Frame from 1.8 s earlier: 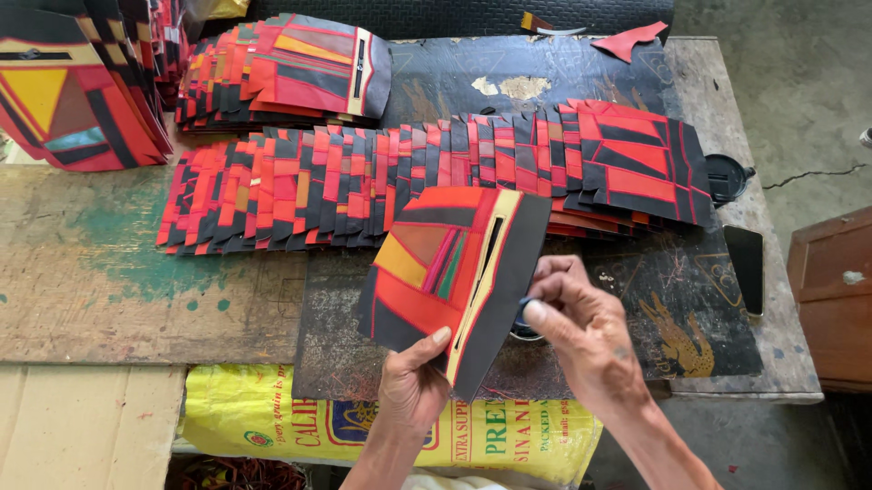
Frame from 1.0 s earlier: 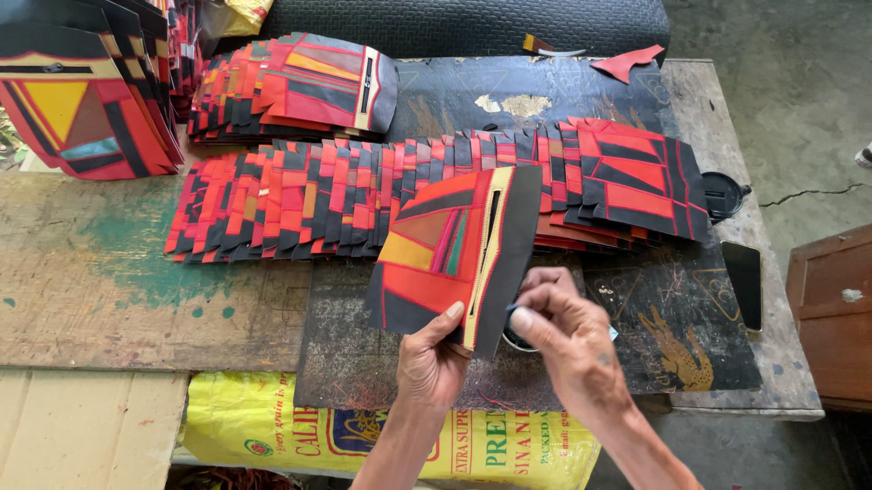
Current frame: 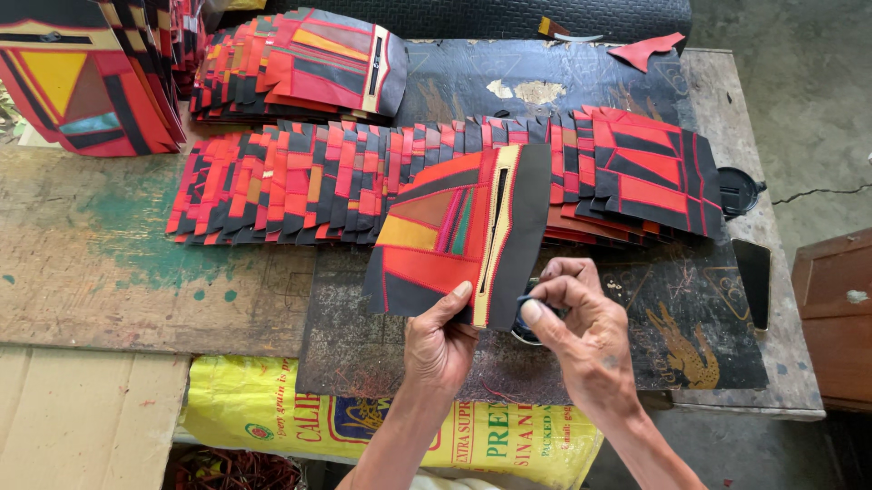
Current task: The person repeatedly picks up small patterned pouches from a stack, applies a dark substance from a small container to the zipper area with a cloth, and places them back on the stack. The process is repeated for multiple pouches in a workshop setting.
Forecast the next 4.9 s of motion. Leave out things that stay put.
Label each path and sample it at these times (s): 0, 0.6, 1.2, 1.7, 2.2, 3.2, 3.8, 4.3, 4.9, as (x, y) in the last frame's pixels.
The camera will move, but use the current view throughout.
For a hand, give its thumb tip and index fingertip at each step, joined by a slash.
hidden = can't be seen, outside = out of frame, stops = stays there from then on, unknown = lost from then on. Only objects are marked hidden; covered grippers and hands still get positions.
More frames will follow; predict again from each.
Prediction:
patchwork zipper pouch with pink and green stripes: (461, 237) (466, 240) (473, 255) (472, 265) (473, 263) (466, 261) (470, 261) (472, 281) (464, 270)
small dark applicator cloth: (525, 302) (533, 297) (556, 267) (548, 280) (536, 293) (552, 270) (553, 258) (573, 239) (544, 281)
left hand: (458, 286)/(454, 268) (462, 288)/(459, 268) (464, 303)/(468, 284) (459, 316)/(463, 283) (460, 313)/(468, 288) (446, 309)/(463, 295) (455, 310)/(466, 288) (448, 329)/(455, 302) (443, 316)/(461, 306)
right hand: (525, 316)/(526, 315) (531, 310)/(531, 309) (555, 281)/(553, 279) (558, 286)/(556, 283) (542, 301)/(541, 299) (555, 284)/(556, 283) (549, 271)/(546, 275) (576, 249)/(574, 250) (555, 292)/(553, 292)

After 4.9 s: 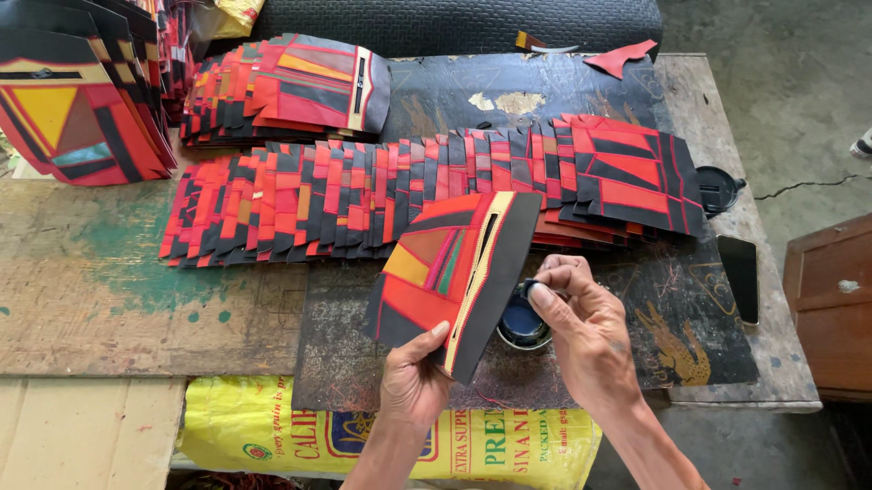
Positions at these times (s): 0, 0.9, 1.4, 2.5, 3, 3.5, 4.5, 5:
patchwork zipper pouch with pink and green stripes: (454, 279) (442, 260) (295, 51) (322, 79) stops
patchwork zipper pouch with large yellow triangle: (65, 112) (65, 112) (65, 112) (65, 112) (44, 104) outside (288, 276) (329, 262)
small dark applicator cloth: (529, 286) (490, 358) (547, 313) hidden hidden hidden (533, 310) (539, 304)
left hand: (435, 326)/(452, 315) (435, 306)/(437, 287) (329, 85)/(324, 78) (291, 126)/(282, 124) (152, 110)/(81, 98) (3, 125)/outside (289, 365)/(284, 317) (348, 347)/(333, 318)
right hand: (540, 296)/(538, 296) (498, 364)/(501, 357) (557, 326)/(560, 312) unknown

